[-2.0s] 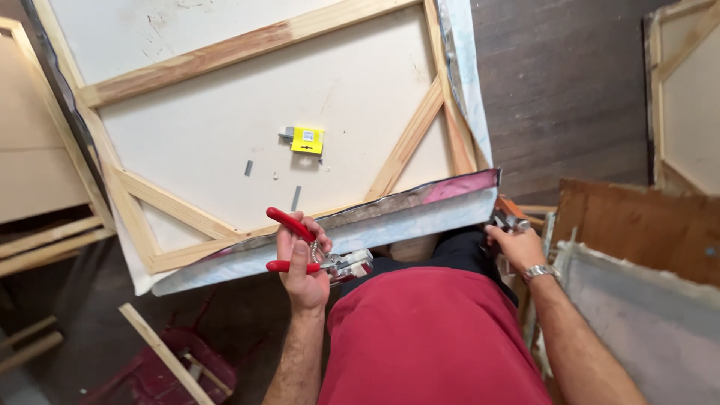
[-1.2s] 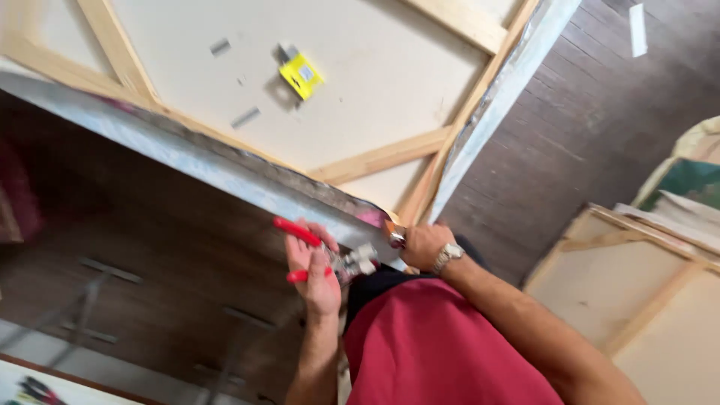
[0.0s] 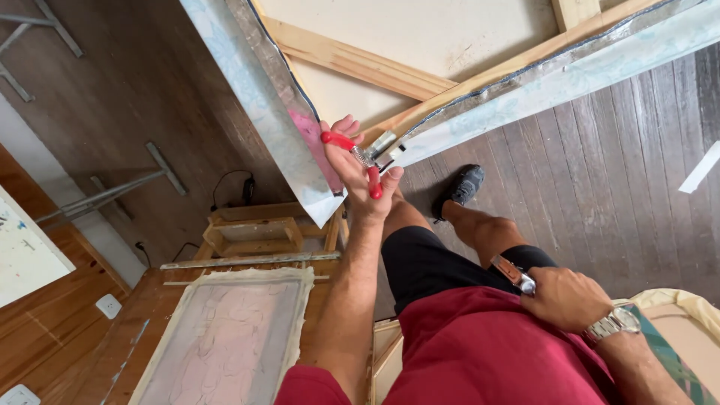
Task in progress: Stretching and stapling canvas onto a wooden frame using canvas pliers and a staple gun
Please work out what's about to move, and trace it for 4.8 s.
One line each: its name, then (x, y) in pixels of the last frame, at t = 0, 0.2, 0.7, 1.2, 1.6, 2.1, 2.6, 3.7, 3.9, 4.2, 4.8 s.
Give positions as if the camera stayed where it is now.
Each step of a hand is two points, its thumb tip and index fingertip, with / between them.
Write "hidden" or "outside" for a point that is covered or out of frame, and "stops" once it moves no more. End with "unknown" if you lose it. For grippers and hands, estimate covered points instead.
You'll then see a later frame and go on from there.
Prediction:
red-handled canvas pliers: (364, 158) (388, 141) (399, 141) (388, 139) (398, 144) (378, 106) (362, 88) (200, 103) (223, 105) (244, 124) (310, 101)
orange and black staple gun: (515, 276) (519, 280) (519, 260) (505, 244) (504, 247) (479, 210) (426, 177) (414, 153) (413, 151) (414, 152) (466, 217)
left hand: (394, 172)/(328, 122) (422, 164)/(352, 111) (412, 142)/(393, 136) (411, 153)/(367, 124) (417, 151)/(392, 137) (382, 89)/(377, 87) (368, 71)/(365, 69) (165, 71)/(164, 57) (192, 69)/(190, 51) (218, 90)/(218, 72) (339, 107)/(298, 64)
right hand: (522, 294)/(539, 294) (528, 298)/(544, 299) (528, 274)/(544, 277) (515, 258)/(531, 261) (515, 261)/(531, 263) (479, 230)/(485, 209) (424, 190)/(439, 187) (409, 169)/(430, 183) (404, 169)/(425, 184) (407, 170)/(421, 182) (453, 231)/(478, 239)

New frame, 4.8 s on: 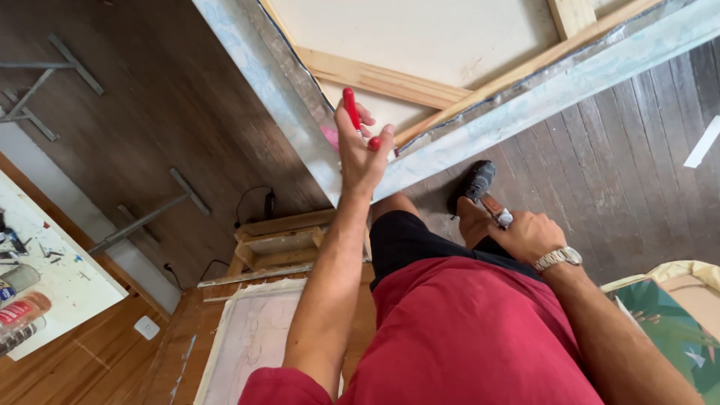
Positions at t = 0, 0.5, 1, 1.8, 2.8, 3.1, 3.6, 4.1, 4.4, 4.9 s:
red-handled canvas pliers: (360, 126) (382, 157) (390, 168) (353, 129) (353, 151) (385, 150) (400, 166) (373, 132) (365, 122) (359, 122)
orange and black staple gun: (497, 213) (502, 224) (508, 228) (431, 187) (452, 222) (450, 239) (476, 250) (442, 196) (415, 184) (411, 171)
left hand: (387, 129)/(347, 95) (405, 155)/(349, 126) (403, 170)/(380, 158) (348, 110)/(349, 109) (366, 149)/(325, 119) (404, 155)/(352, 118) (413, 169)/(386, 156) (368, 116)/(366, 111) (363, 107)/(361, 102) (357, 106)/(350, 108)
right hand: (487, 226)/(509, 231) (493, 234)/(506, 221) (501, 235)/(510, 214) (440, 202)/(448, 201) (447, 238)/(459, 232) (453, 257)/(459, 246) (478, 266)/(480, 247) (446, 213)/(458, 215) (422, 201)/(431, 200) (409, 189)/(427, 194)

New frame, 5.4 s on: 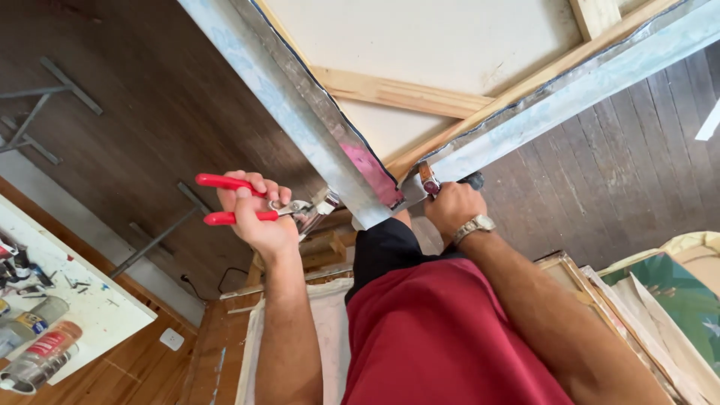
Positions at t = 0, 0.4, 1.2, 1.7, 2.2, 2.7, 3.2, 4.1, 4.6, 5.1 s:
red-handled canvas pliers: (277, 208) (317, 189) (321, 243) (319, 247) (316, 225) (339, 243) (394, 247) (378, 208) (358, 205) (376, 204)
orange and black staple gun: (429, 181) (424, 181) (456, 193) (450, 163) (446, 168) (443, 160) (517, 244) (526, 252) stops
left hand: (246, 186)/(241, 174) (292, 161)/(288, 146) (303, 222)/(294, 205) (300, 229)/(291, 212) (303, 204)/(294, 185) (329, 217)/(320, 197) (412, 249)/(401, 223) (400, 210)/(383, 190) (369, 199)/(363, 194) (384, 198)/(332, 182)
right hand: (430, 198)/(443, 205) (424, 198)/(436, 206) (453, 212)/(467, 210) (458, 183)/(474, 183) (443, 189)/(463, 193) (440, 184)/(459, 186) (513, 263)/(528, 261) (528, 271)/(539, 271) stops

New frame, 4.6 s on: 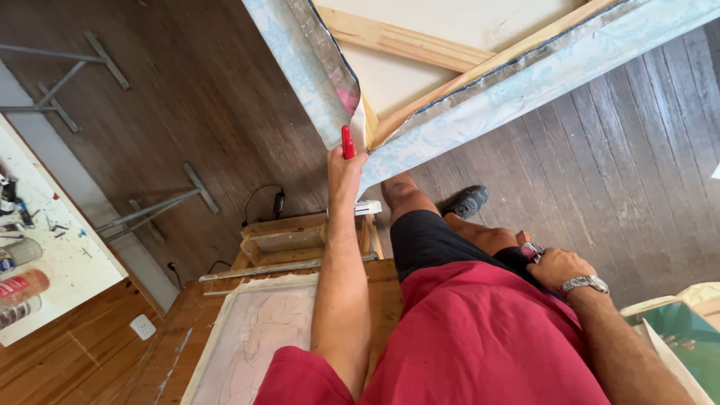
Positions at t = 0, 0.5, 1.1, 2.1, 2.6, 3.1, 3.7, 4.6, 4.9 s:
red-handled canvas pliers: (351, 163) (364, 131) (384, 141) (378, 134) (431, 130) (436, 117) (425, 115) (394, 150) (382, 134)
orange and black staple gun: (529, 247) (527, 250) (528, 257) (523, 258) (521, 253) (524, 248) (521, 245) (507, 246) (497, 236)
left hand: (363, 156)/(358, 155) (373, 123)/(321, 102) (413, 144)/(345, 116) (382, 132)/(371, 122) (453, 125)/(422, 93) (465, 123)/(451, 89) (444, 130)/(431, 91) (399, 157)/(386, 141) (387, 131)/(373, 122)
right hand: (533, 264)/(544, 270) (533, 267)/(542, 273) (533, 275)/(545, 277) (528, 275)/(542, 276) (528, 269)/(539, 272) (529, 262)/(544, 264) (525, 257)/(539, 261) (510, 260)/(523, 262) (493, 249)/(505, 248)

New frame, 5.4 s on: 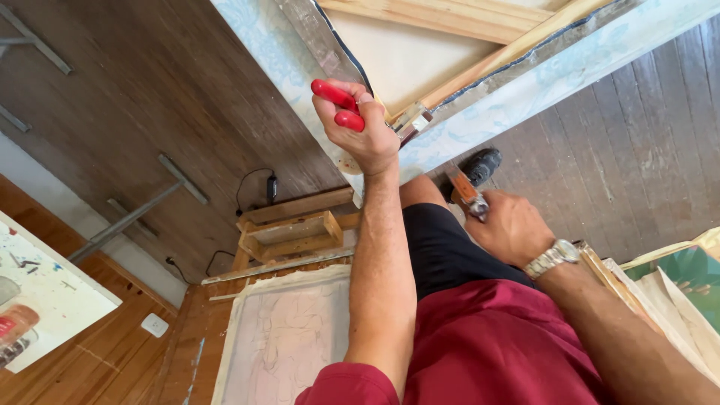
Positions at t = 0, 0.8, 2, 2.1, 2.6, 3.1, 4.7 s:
red-handled canvas pliers: (364, 115) (352, 103) (166, 180) (162, 180) (169, 180) (125, 81) (351, 110)
orange and black staple gun: (468, 195) (415, 170) (390, 146) (390, 146) (397, 149) (407, 209) (222, 199)
left hand: (367, 96)/(349, 89) (352, 81)/(338, 75) (146, 132)/(157, 115) (142, 132)/(151, 114) (151, 141)/(157, 118) (136, 57)/outside (333, 128)/(411, 91)
right hand: (469, 218)/(484, 214) (419, 189)/(435, 194) (376, 166)/(409, 174) (378, 165)/(411, 173) (378, 171)/(407, 184) (379, 224)/(404, 225) (211, 203)/(212, 189)

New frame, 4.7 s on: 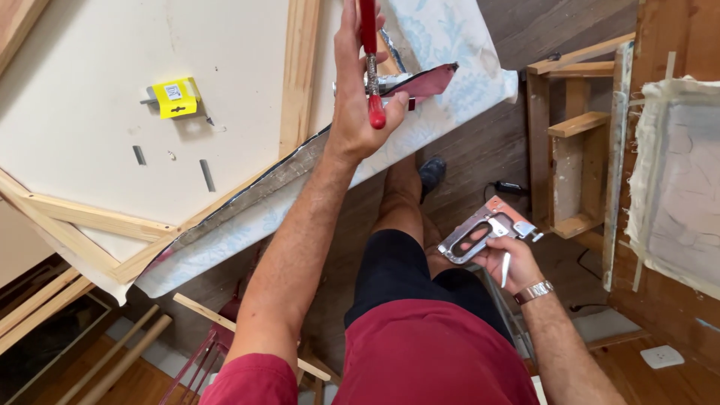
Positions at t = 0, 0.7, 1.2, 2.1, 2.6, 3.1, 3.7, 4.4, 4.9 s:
red-handled canvas pliers: (374, 79) (414, 89) (417, 69) (423, 35) (142, 154) (187, 231) (172, 172) outside outside
orange and black staple gun: (486, 231) (465, 236) (453, 160) (419, 116) (421, 122) (427, 122) (500, 123) outside outside
left hand: (396, 100)/(351, 5) (439, 93)/(422, 47) unknown
right hand: (488, 242)/(473, 236) (459, 251)/(448, 246) (437, 184)/(448, 189) (421, 150)/(438, 150) (402, 139)/(426, 150) (416, 130)/(426, 145) (489, 152)/(516, 129) (328, 21)/outside (369, 26)/outside

